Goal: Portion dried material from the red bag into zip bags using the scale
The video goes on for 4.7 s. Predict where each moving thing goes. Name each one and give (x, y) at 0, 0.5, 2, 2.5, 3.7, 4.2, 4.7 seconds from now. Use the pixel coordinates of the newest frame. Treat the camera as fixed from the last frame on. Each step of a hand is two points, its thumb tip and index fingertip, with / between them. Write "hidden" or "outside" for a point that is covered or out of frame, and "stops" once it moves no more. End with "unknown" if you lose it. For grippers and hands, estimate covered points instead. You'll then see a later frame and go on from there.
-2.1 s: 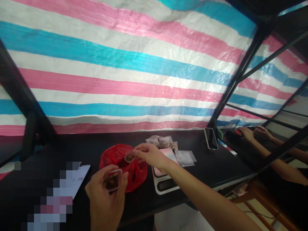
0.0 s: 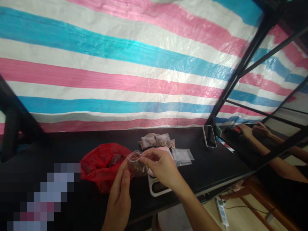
small clear plastic cup: (135, 158) (142, 161) hidden hidden (118, 157) stops
zip bag of dried material: (138, 168) (143, 176) (116, 170) (118, 169) (164, 159) stops
left hand: (129, 168)/(129, 157) (140, 167)/(135, 162) (114, 174)/(120, 171) (112, 173)/(114, 168) (142, 174)/(141, 173) unknown
right hand: (138, 160)/(138, 160) (145, 162)/(143, 163) (113, 159)/(110, 160) (117, 159)/(114, 160) (183, 145)/(179, 145) (191, 144)/(187, 145) (182, 145)/(177, 146)

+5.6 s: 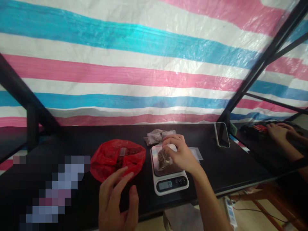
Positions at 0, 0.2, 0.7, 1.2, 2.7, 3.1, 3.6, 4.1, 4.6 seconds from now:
small clear plastic cup: (123, 153) (123, 153) (123, 153) (122, 156) (123, 161) (120, 161) (112, 163) (105, 164) (105, 167)
zip bag of dried material: (164, 159) (140, 174) (110, 194) (119, 200) (109, 195) (101, 194) (104, 187) (110, 186) (110, 186)
left hand: (131, 185)/(133, 173) (138, 187)/(123, 162) (120, 185)/(119, 176) (122, 195)/(123, 188) (119, 186)/(120, 181) (114, 185)/(113, 181) (116, 177)/(112, 170) (101, 175)/(113, 167) (105, 177)/(114, 167)
right hand: (163, 145)/(162, 148) (144, 162)/(143, 168) (122, 160)/(125, 166) (120, 157)/(121, 154) (120, 166)/(121, 164) (121, 162)/(123, 162) (112, 158)/(118, 158) (106, 163)/(109, 163) (107, 174)/(103, 165)

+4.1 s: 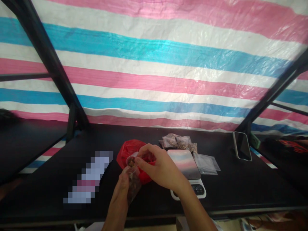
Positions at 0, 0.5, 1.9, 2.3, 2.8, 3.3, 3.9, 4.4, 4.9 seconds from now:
small clear plastic cup: (133, 160) (132, 163) (142, 155) stops
zip bag of dried material: (133, 182) (133, 181) (120, 191) (186, 157) (187, 164) (187, 164) (187, 164) (184, 164) (155, 158)
right hand: (134, 160)/(136, 160) (134, 169)/(132, 161) (124, 184)/(124, 175) (188, 147)/(185, 154) (200, 149)/(197, 147) (210, 152)/(204, 152) (191, 149)/(189, 150) (191, 148)/(187, 152) (160, 143)/(154, 144)

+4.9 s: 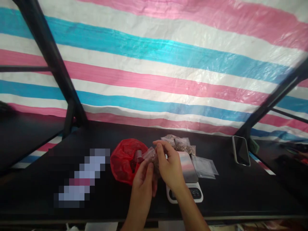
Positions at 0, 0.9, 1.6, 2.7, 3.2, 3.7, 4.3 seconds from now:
zip bag of dried material: (153, 159) (149, 163) (182, 165) (182, 166) (180, 167) (162, 167) (156, 170)
right hand: (158, 144)/(152, 145) (155, 154)/(151, 154) (194, 153)/(191, 154) (192, 152)/(189, 152) (189, 154)/(187, 155) (171, 162)/(171, 154) (164, 165)/(167, 153)

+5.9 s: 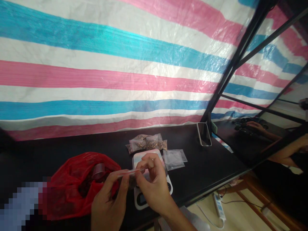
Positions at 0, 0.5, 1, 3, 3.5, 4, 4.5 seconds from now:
zip bag of dried material: (131, 178) (133, 182) (126, 162) (127, 152) stops
empty clear zip bag: hidden hidden hidden (171, 158) (170, 157) (175, 153) (124, 201)
left hand: (128, 174)/(128, 176) (124, 177)/(126, 186) (90, 186)/(97, 172) unknown
right hand: (135, 172)/(142, 162) (128, 180)/(134, 166) (129, 152)/(136, 146) (170, 153)/(168, 155) (169, 153)/(170, 154) (175, 146)/(177, 152) (120, 194)/(126, 196)

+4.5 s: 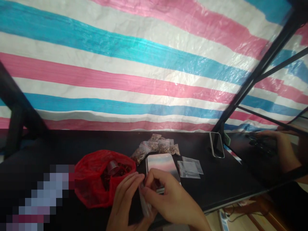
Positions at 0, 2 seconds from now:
empty clear zip bag: (145, 199) (82, 206)
left hand: (150, 201)/(141, 180) (87, 182)/(91, 175)
right hand: (142, 192)/(148, 194) (128, 189)/(124, 188)

